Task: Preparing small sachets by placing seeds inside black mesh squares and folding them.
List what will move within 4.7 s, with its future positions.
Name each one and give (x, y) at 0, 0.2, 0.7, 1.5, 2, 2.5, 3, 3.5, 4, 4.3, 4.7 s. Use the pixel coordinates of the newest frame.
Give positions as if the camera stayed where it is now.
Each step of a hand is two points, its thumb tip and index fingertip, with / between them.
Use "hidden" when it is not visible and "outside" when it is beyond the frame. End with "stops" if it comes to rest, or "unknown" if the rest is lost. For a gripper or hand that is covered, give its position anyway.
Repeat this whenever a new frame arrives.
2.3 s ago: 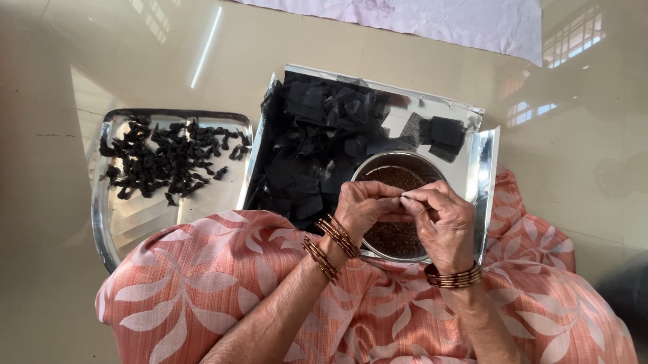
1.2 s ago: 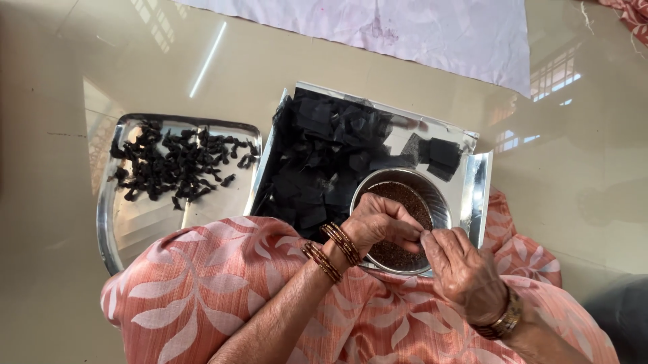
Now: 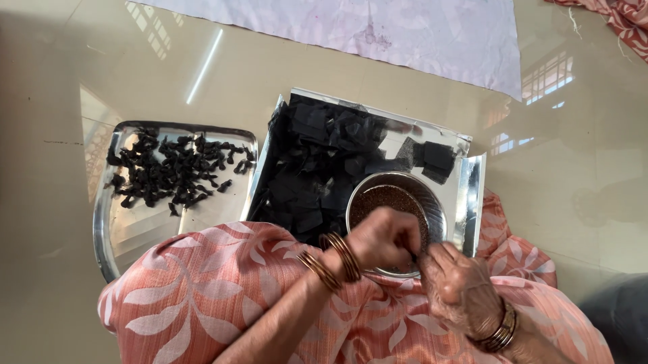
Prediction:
black mesh square: (417, 258) (417, 259) (416, 263) (414, 268) (419, 257) (419, 259) (419, 255) (420, 263) (421, 271) hidden hidden
left hand: (410, 258)/(414, 248) (401, 268)/(416, 254) (404, 254)/(404, 245) (401, 274)/(411, 255) (410, 251)/(414, 254) (416, 261)/(418, 256) (415, 261)/(413, 253) (438, 287)/(419, 266) (418, 270)/(419, 269) (417, 284)/(426, 280) (443, 298)/(432, 269)
right hand: (430, 268)/(423, 260) (436, 269)/(422, 269) (419, 279)/(417, 243) (425, 280)/(417, 267) (424, 253)/(415, 259) (430, 267)/(430, 259) (435, 269)/(424, 254) (436, 264)/(428, 270) (437, 283)/(431, 260) (442, 279)/(433, 281) (456, 270)/(448, 260)

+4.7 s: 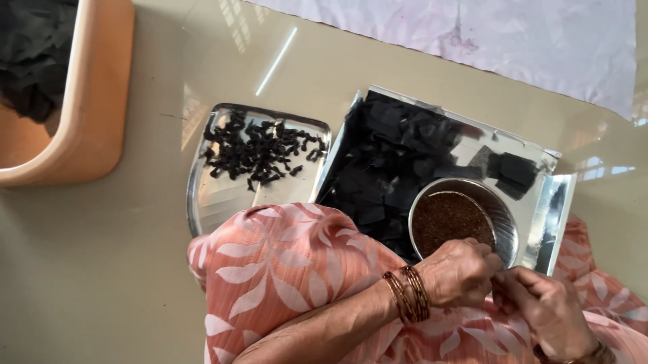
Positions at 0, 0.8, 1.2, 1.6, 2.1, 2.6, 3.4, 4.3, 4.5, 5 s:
black mesh square: hidden hidden hidden hidden hidden hidden hidden (466, 214) (462, 207) (449, 209)
left hand: (497, 308)/(488, 277) (493, 301)/(496, 280) (478, 280)/(479, 285) (489, 293)/(491, 279) (482, 288)/(487, 289) (489, 293)/(484, 285) (283, 100)/(285, 102) (457, 214)/(448, 215) (450, 204)/(449, 201) (439, 210)/(443, 202)
right hand: (513, 286)/(505, 275) (501, 280)/(492, 277) (500, 296)/(491, 268) (505, 286)/(495, 279) (500, 298)/(496, 278) (507, 286)/(496, 284) (387, 211)/(383, 205) (481, 224)/(476, 229) (465, 230)/(465, 230) (443, 241)/(453, 242)

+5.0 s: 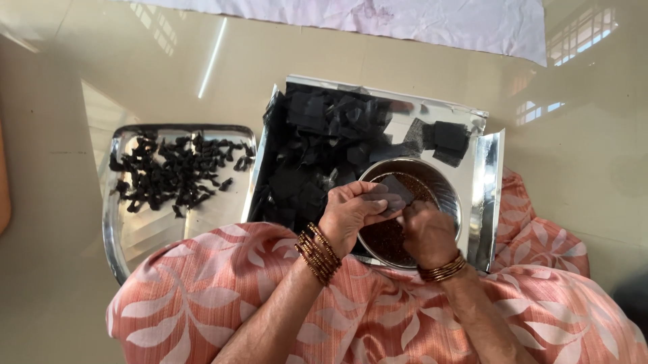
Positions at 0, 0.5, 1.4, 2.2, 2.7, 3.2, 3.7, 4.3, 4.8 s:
black mesh square: (392, 194) (393, 200) (399, 201) (396, 202) (393, 206) (400, 208) (399, 214) (404, 216) (405, 212)
left hand: (382, 198)/(385, 188) (384, 205)/(393, 194) (390, 206)/(397, 197) (389, 208)/(395, 195) (386, 210)/(394, 198) (390, 212)/(398, 204) (387, 203)/(393, 205) (391, 202)/(394, 203) (390, 200)/(396, 198)
right hand: (398, 222)/(408, 221) (431, 210)/(431, 214) (431, 201)/(419, 201) (415, 218)/(416, 216) (425, 214)/(427, 219) (415, 211)/(412, 209) (411, 211)/(408, 207) (418, 207)/(417, 203) (422, 206)/(416, 199)

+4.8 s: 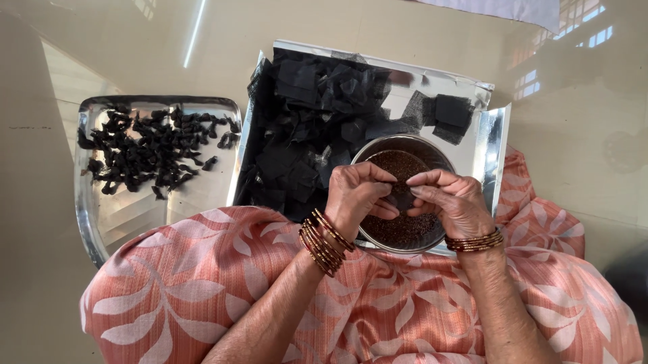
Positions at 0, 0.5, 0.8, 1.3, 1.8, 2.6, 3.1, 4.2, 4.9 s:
black mesh square: (402, 195) (402, 190) (399, 194) (398, 190) (396, 185) (395, 186) (402, 192) (397, 204) (424, 211)
left hand: (387, 182)/(394, 180) (379, 181)/(391, 178) (388, 194)/(395, 186) (389, 204)/(396, 184) (389, 185)/(391, 175) (391, 187)/(390, 191) (396, 192)/(396, 191) (398, 206)/(391, 205) (411, 209)/(407, 208)
right hand: (420, 188)/(414, 182) (414, 202)/(410, 184) (407, 196)/(401, 187) (395, 197)/(393, 184) (398, 187)/(395, 178) (405, 193)/(398, 185) (408, 192)/(406, 186) (431, 226)/(398, 192) (418, 238)/(417, 198)

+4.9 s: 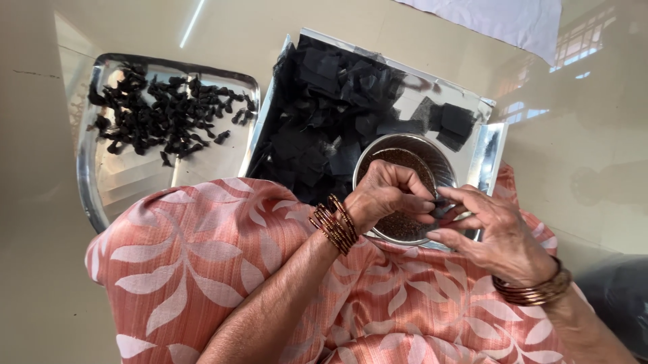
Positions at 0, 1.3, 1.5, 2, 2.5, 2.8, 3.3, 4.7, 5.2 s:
black mesh square: (441, 206) (442, 203) (443, 203) (443, 209) (433, 212) (428, 220) (433, 218) hidden hidden
left hand: (428, 203)/(424, 201) (427, 201)/(425, 198) (429, 203)/(428, 200) (437, 215)/(434, 210) (426, 202)/(423, 209) (424, 220)/(422, 217) (431, 217)/(444, 214) (428, 241)/(431, 241) (439, 245)/(433, 221)
right hand: (435, 231)/(436, 193) (443, 221)/(442, 188) (450, 214)/(443, 188) (450, 213)/(450, 204) (447, 220)/(437, 189) (451, 236)/(434, 212) (439, 224)/(439, 214) (460, 265)/(443, 233) (442, 226)/(437, 231)

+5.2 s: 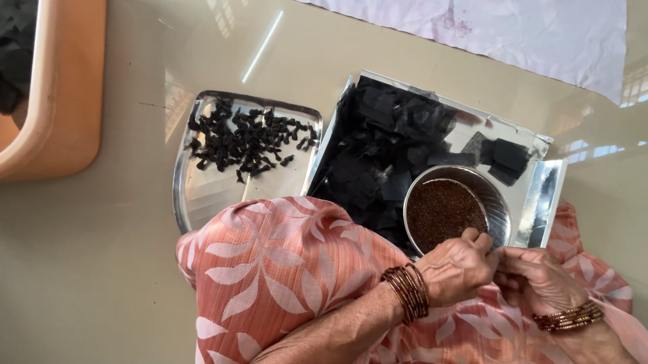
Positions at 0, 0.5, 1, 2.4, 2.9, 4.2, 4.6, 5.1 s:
black mesh square: hidden hidden hidden hidden hidden hidden (472, 197) (463, 209)
left hand: (490, 281)/(483, 256) (475, 265)/(477, 266) (475, 267)/(470, 266) (475, 268)/(473, 269) (424, 156)/(430, 158) (380, 138)/(371, 139) (470, 198)/(476, 187) (468, 221)/(473, 193)
right hand: (494, 264)/(488, 269) (496, 280)/(495, 258) (487, 265)/(493, 265) (501, 280)/(492, 265) (444, 183)/(439, 197) (376, 201)/(376, 201) (491, 180)/(485, 177) (482, 209)/(477, 206)

